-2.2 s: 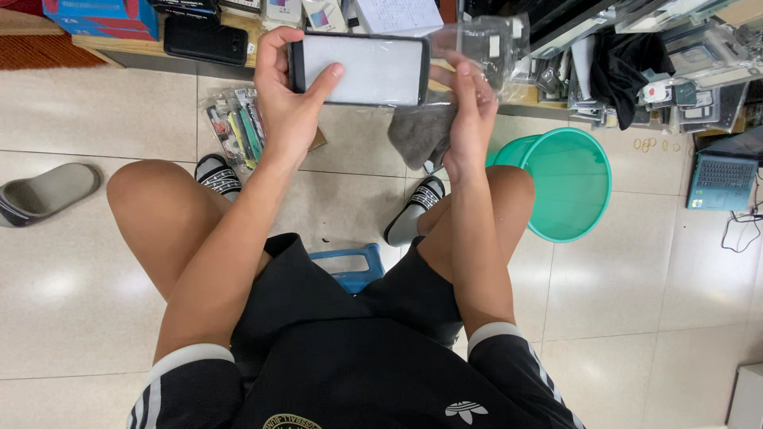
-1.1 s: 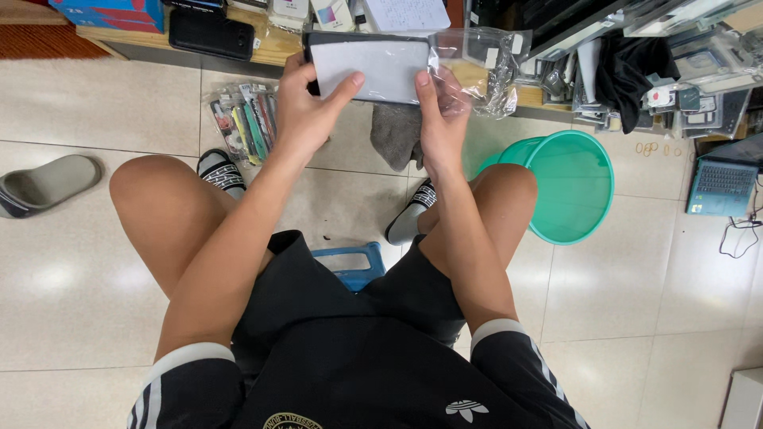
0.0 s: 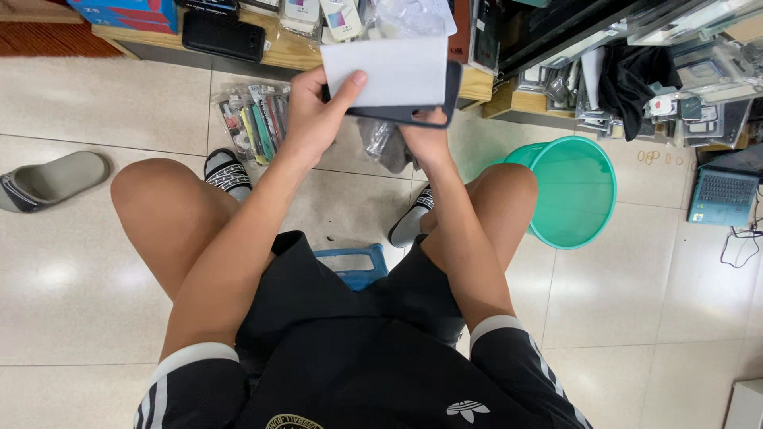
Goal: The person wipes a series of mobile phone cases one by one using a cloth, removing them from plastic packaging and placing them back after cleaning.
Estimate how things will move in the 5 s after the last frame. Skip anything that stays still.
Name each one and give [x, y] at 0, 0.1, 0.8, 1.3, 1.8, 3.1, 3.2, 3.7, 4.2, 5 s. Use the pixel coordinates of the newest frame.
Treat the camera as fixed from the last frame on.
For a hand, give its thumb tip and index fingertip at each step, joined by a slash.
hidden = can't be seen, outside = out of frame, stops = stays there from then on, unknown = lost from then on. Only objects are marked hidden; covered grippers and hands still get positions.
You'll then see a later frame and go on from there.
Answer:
phone case with floral printed back and black interior: [393, 95] [382, 69] [386, 61] [416, 64] [454, 103] [417, 114] [425, 103] [439, 100] [438, 104] [410, 107]
white rectangular insert sheet: [385, 72] [366, 49] [387, 63] [357, 34] [361, 39] [354, 71] [332, 82] outside outside outside
clear plastic packaging sleeve: [381, 129] [365, 119] [371, 120] [357, 108] [353, 97] [355, 74] [332, 91] [277, 6] outside hidden
gray cleaning cloth: [391, 145] [393, 139] [411, 125] [423, 123] [429, 103] [443, 146] [447, 143] [465, 137] [466, 131] [433, 142]
left hand: [365, 78]/[369, 74] [350, 64]/[353, 72] [364, 75]/[362, 67] [342, 56]/[335, 38] [343, 65]/[320, 31] [347, 86]/[340, 67] [322, 90]/[311, 68] [287, 16]/[279, 7] outside/[265, 0] [426, 107]/[413, 91]
right hand: [382, 99]/[396, 87] [385, 96]/[403, 83] [432, 71]/[454, 51] [467, 66]/[481, 42] [503, 66]/[509, 49] [456, 72]/[462, 51] [474, 69]/[476, 53] [489, 61]/[485, 53] [486, 65]/[481, 61] [455, 63]/[449, 58]

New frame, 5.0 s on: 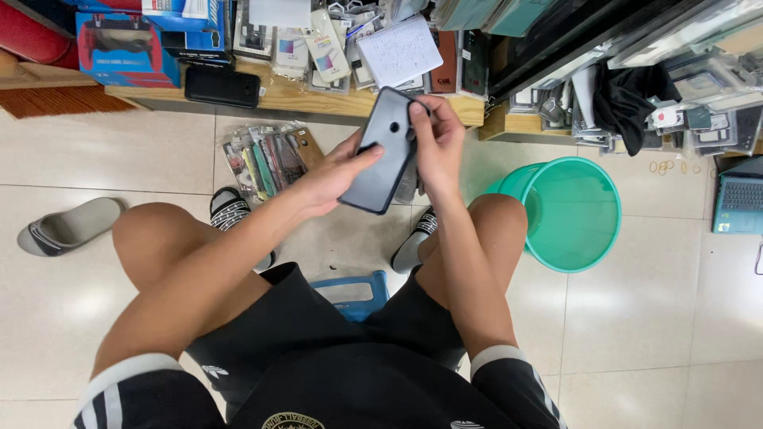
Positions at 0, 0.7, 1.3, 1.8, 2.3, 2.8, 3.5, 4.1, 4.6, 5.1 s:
phone case with floral printed back and black interior: [381, 150] [334, 131] [333, 137] [337, 137] [345, 147] [325, 134] [347, 145] [335, 139] [351, 155] [353, 159]
gray cleaning cloth: [408, 181] [337, 156] [334, 172] [332, 166] [337, 166] [320, 182] [345, 162] [333, 176] [356, 153] [357, 148]
left hand: [391, 152]/[386, 133] [314, 126]/[343, 107] [314, 127]/[351, 122] [319, 128]/[341, 114] [325, 132]/[354, 124] [308, 112]/[339, 116] [329, 131]/[350, 112] [321, 129]/[345, 118] [339, 137]/[356, 117] [346, 139]/[363, 127]
right hand: [422, 106]/[416, 101] [343, 160]/[337, 134] [335, 168]/[327, 152] [337, 169]/[326, 156] [346, 163]/[333, 148] [327, 186]/[316, 173] [357, 152]/[351, 135] [334, 169]/[329, 157] [365, 151]/[357, 136] [375, 140]/[362, 125]

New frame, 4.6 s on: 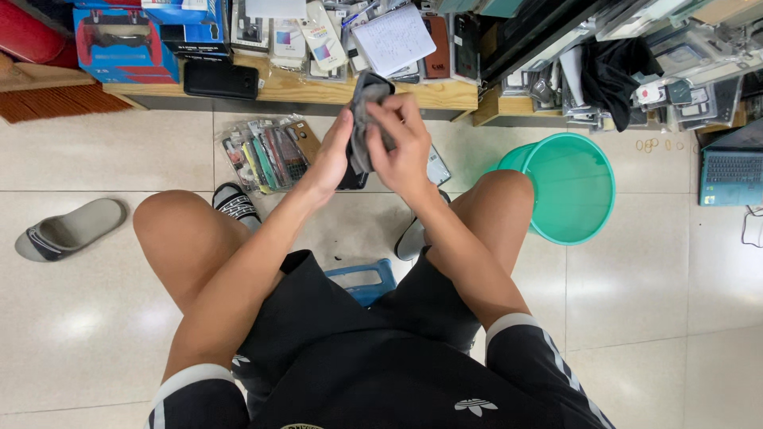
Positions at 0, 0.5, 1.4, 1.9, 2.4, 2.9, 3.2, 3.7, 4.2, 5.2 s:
phone case with floral printed back and black interior: [362, 131] [363, 136] [347, 104] [344, 100] [356, 133] [334, 111] [341, 94] [366, 108] [374, 142] [345, 113]
gray cleaning cloth: [370, 125] [372, 119] [354, 136] [350, 146] [363, 114] [338, 179] [384, 130] [396, 148] [410, 145] [387, 179]
left hand: [351, 112]/[364, 95] [357, 115]/[371, 106] [319, 89]/[355, 88] [322, 93]/[348, 79] [346, 109]/[367, 89] [310, 101]/[320, 58] [324, 106]/[327, 73] [378, 138]/[344, 80] [381, 143]/[371, 91] [360, 123]/[314, 59]
right hand: [379, 122]/[370, 108] [389, 111]/[376, 96] [363, 133]/[350, 119] [359, 138]/[357, 122] [375, 108]/[368, 79] [344, 170]/[328, 162] [398, 128]/[384, 123] [406, 111]/[397, 90] [416, 102]/[403, 97] [367, 141]/[364, 133]

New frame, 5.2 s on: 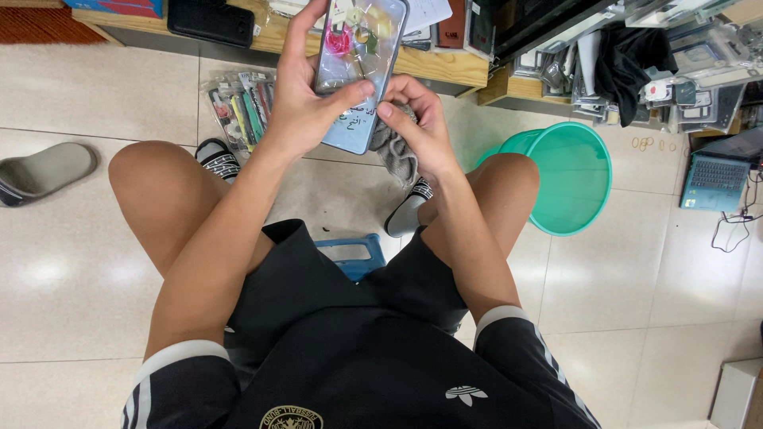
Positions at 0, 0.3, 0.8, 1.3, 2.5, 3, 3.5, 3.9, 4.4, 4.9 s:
phone case with floral printed back and black interior: [359, 72] [361, 71] [370, 75] [370, 73] [370, 90] [348, 115] [345, 126] [343, 128] [353, 58] [370, 70]
gray cleaning cloth: [397, 150] [396, 150] [403, 148] [401, 138] [419, 128] [414, 148] [412, 149] [409, 148] [413, 149] [402, 153]
left hand: [375, 84]/[329, 2] [376, 87]/[333, 6] [383, 96]/[351, 10] [380, 89]/[346, 6] [373, 113]/[371, 37] [367, 135]/[360, 84] [359, 143]/[355, 107] [352, 142]/[341, 119] [370, 91]/[320, 6] [371, 87]/[358, 45]
right hand: [380, 106]/[377, 96] [376, 108]/[385, 107] [392, 104]/[388, 103] [391, 92]/[405, 100] [423, 82]/[430, 88] [393, 117]/[407, 120] [384, 123]/[396, 124] [379, 129]/[388, 121] [396, 110]/[395, 111] [395, 99]/[384, 82]

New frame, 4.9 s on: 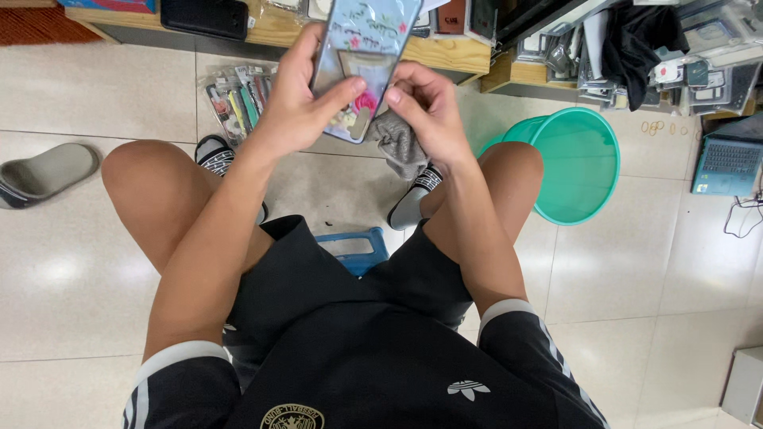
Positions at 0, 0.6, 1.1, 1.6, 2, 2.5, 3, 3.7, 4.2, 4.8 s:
phone case with floral printed back and black interior: [364, 57] [376, 57] [379, 66] [375, 75] [362, 101] [345, 110] [342, 127] [337, 48] [348, 57] [375, 78]
gray cleaning cloth: [399, 143] [396, 136] [408, 128] [420, 126] [429, 140] [418, 149] [416, 153] [388, 151] [390, 147] [402, 151]
left hand: [365, 75]/[350, 31] [366, 75]/[357, 39] [372, 92]/[364, 61] [366, 106]/[353, 77] [350, 123]/[337, 90] [359, 133]/[334, 94] [348, 145]/[327, 121] [347, 53]/[333, 35] [362, 77]/[352, 40] [379, 109]/[382, 62]
right hand: [391, 87]/[379, 70] [376, 86]/[400, 100] [408, 72]/[423, 94] [424, 71]/[434, 83] [450, 92]/[434, 105] [396, 110]/[421, 115] [381, 130]/[389, 124] [373, 113]/[381, 111] [369, 110]/[384, 111] [380, 112]/[389, 99]

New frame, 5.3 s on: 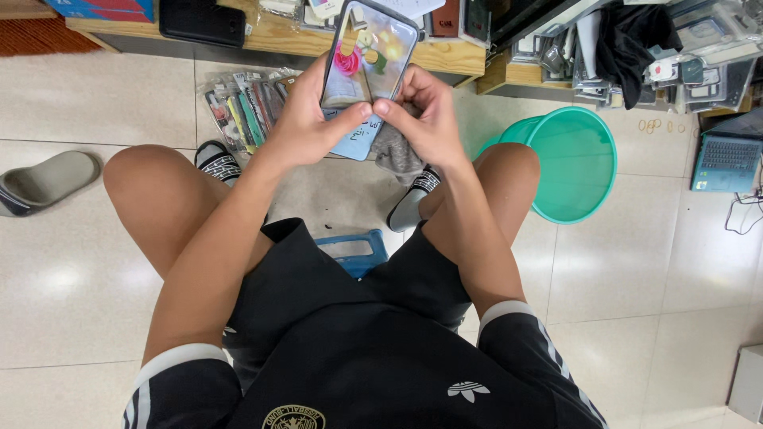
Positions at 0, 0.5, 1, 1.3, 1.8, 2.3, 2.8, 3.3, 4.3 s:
phone case with floral printed back and black interior: [367, 77] [362, 76] [347, 69] [339, 67] [362, 74] [373, 78] [378, 87] [366, 51] [482, 97]
gray cleaning cloth: [399, 148] [397, 159] [386, 163] [378, 162] [394, 150] [400, 142] [415, 135] [408, 150] [463, 204]
left hand: [373, 103]/[367, 62] [371, 94]/[363, 58] [363, 81]/[349, 47] [353, 69]/[340, 46] [365, 86]/[358, 50] [377, 96]/[371, 62] [381, 110]/[378, 65] [326, 50]/[360, 34] [415, 116]/[425, 89]
right hand: [377, 100]/[404, 104] [367, 126]/[394, 119] [361, 131]/[378, 130] [353, 133]/[376, 122] [381, 96]/[384, 100] [392, 82]/[415, 99] [413, 75]/[432, 89] [384, 104]/[388, 110] [486, 148]/[482, 148]

